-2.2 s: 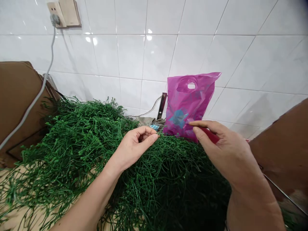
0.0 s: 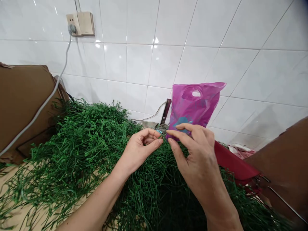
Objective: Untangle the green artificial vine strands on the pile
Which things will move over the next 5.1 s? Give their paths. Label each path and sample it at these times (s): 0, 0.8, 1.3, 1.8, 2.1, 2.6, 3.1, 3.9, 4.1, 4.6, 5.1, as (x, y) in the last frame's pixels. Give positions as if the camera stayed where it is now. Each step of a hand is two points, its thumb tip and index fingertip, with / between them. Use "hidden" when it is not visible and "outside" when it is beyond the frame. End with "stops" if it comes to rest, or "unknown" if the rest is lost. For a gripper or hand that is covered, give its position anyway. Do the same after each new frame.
green artificial vine strand: (163, 137) (170, 140) (150, 128) (163, 136) (168, 135) (168, 137) (166, 136) (166, 136) (165, 140) (164, 137) (169, 142)
left hand: (165, 140)/(161, 139) (169, 140)/(168, 143) (155, 127)/(151, 131) (164, 136)/(161, 139) (168, 145)/(165, 140) (165, 141)/(166, 148) (163, 139)/(165, 147) (165, 139)/(164, 137) (167, 144)/(165, 142) (166, 144)/(161, 146) (171, 150)/(166, 150)
right hand: (171, 139)/(166, 134) (174, 142)/(170, 143) (206, 141)/(201, 139) (164, 141)/(160, 140) (173, 135)/(172, 136) (179, 136)/(173, 134) (220, 135)/(210, 134) (168, 141)/(163, 141) (170, 140)/(166, 142) (170, 137)/(165, 140) (204, 133)/(202, 134)

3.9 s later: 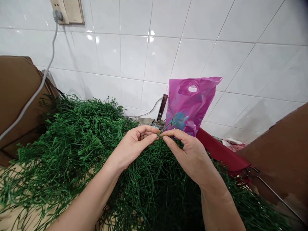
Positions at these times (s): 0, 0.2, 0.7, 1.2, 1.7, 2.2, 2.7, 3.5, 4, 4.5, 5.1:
green artificial vine strand: (162, 132) (161, 136) (160, 132) (165, 137) (155, 125) (161, 132) (161, 132) (154, 124) (161, 128) (157, 128) (150, 135)
left hand: (161, 135)/(160, 133) (163, 140)/(161, 138) (162, 140)/(157, 141) (167, 145)/(162, 146) (160, 131)/(155, 133) (161, 135)/(158, 139) (160, 138)/(159, 142) (160, 132)/(157, 135) (159, 135)/(159, 134) (161, 131)/(159, 132) (158, 126)/(155, 129)
right hand: (164, 137)/(159, 137) (166, 135)/(162, 137) (166, 133)/(161, 135) (200, 128)/(198, 129) (189, 129)/(182, 126) (164, 136)/(161, 135) (164, 134)/(160, 136) (180, 131)/(173, 128) (159, 140)/(156, 138) (163, 135)/(160, 134) (157, 141)/(152, 151)

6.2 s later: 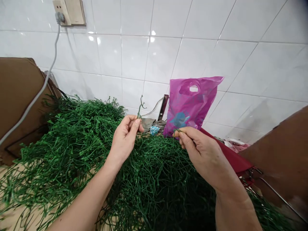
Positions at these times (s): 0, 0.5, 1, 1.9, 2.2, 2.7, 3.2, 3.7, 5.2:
green artificial vine strand: (140, 112) (160, 131) (162, 131) (151, 125) (153, 119) (155, 123) (152, 121) (158, 126) (143, 132)
left hand: (141, 119)/(142, 123) (166, 140)/(160, 146) (167, 139)/(160, 150) (154, 128)/(159, 123) (157, 128)/(160, 125) (158, 129)/(161, 128) (157, 128)/(159, 124) (162, 133)/(164, 132) (143, 117)/(158, 119)
right hand: (182, 133)/(176, 138) (166, 136)/(173, 150) (163, 141)/(175, 154) (188, 151)/(187, 149) (166, 140)/(164, 131) (165, 138)/(161, 138) (171, 134)/(167, 135) (166, 138)/(164, 139) (170, 135)/(165, 135)

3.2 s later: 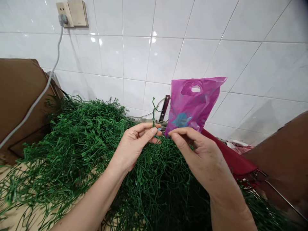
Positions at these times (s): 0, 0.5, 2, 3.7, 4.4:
green artificial vine strand: (154, 122) (160, 127) (145, 133) (163, 137) (176, 141)
left hand: (159, 129)/(161, 125) (164, 134)/(165, 133) (144, 117)/(160, 120) (163, 136)/(158, 152) (167, 139)/(164, 152)
right hand: (173, 135)/(168, 136) (168, 139)/(166, 140) (172, 136)/(167, 136) (168, 137)/(164, 140) unknown

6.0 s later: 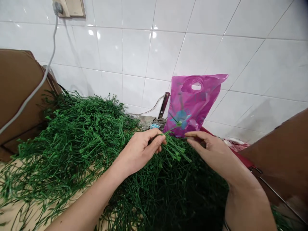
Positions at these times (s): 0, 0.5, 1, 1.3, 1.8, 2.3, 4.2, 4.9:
green artificial vine strand: (172, 136) (170, 134) (164, 135) (173, 135) (155, 133) (153, 137) hidden (145, 196)
left hand: (166, 137)/(163, 150) (163, 140)/(164, 145) (162, 139)/(163, 148) (166, 136)/(166, 148) (169, 135)/(166, 136) (168, 141)/(161, 147) unknown
right hand: (190, 135)/(186, 135) (167, 140)/(164, 143) (169, 136)/(167, 137) (200, 130)/(198, 134) (168, 135)/(165, 136) (164, 135)/(162, 142) unknown

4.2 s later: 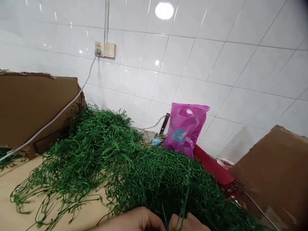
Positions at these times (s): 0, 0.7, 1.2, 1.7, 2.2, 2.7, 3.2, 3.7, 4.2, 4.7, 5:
green artificial vine strand: hidden (156, 184) (170, 149) (183, 149) (193, 147) (189, 143) (182, 144) (186, 143) (190, 148) (192, 155) (179, 153)

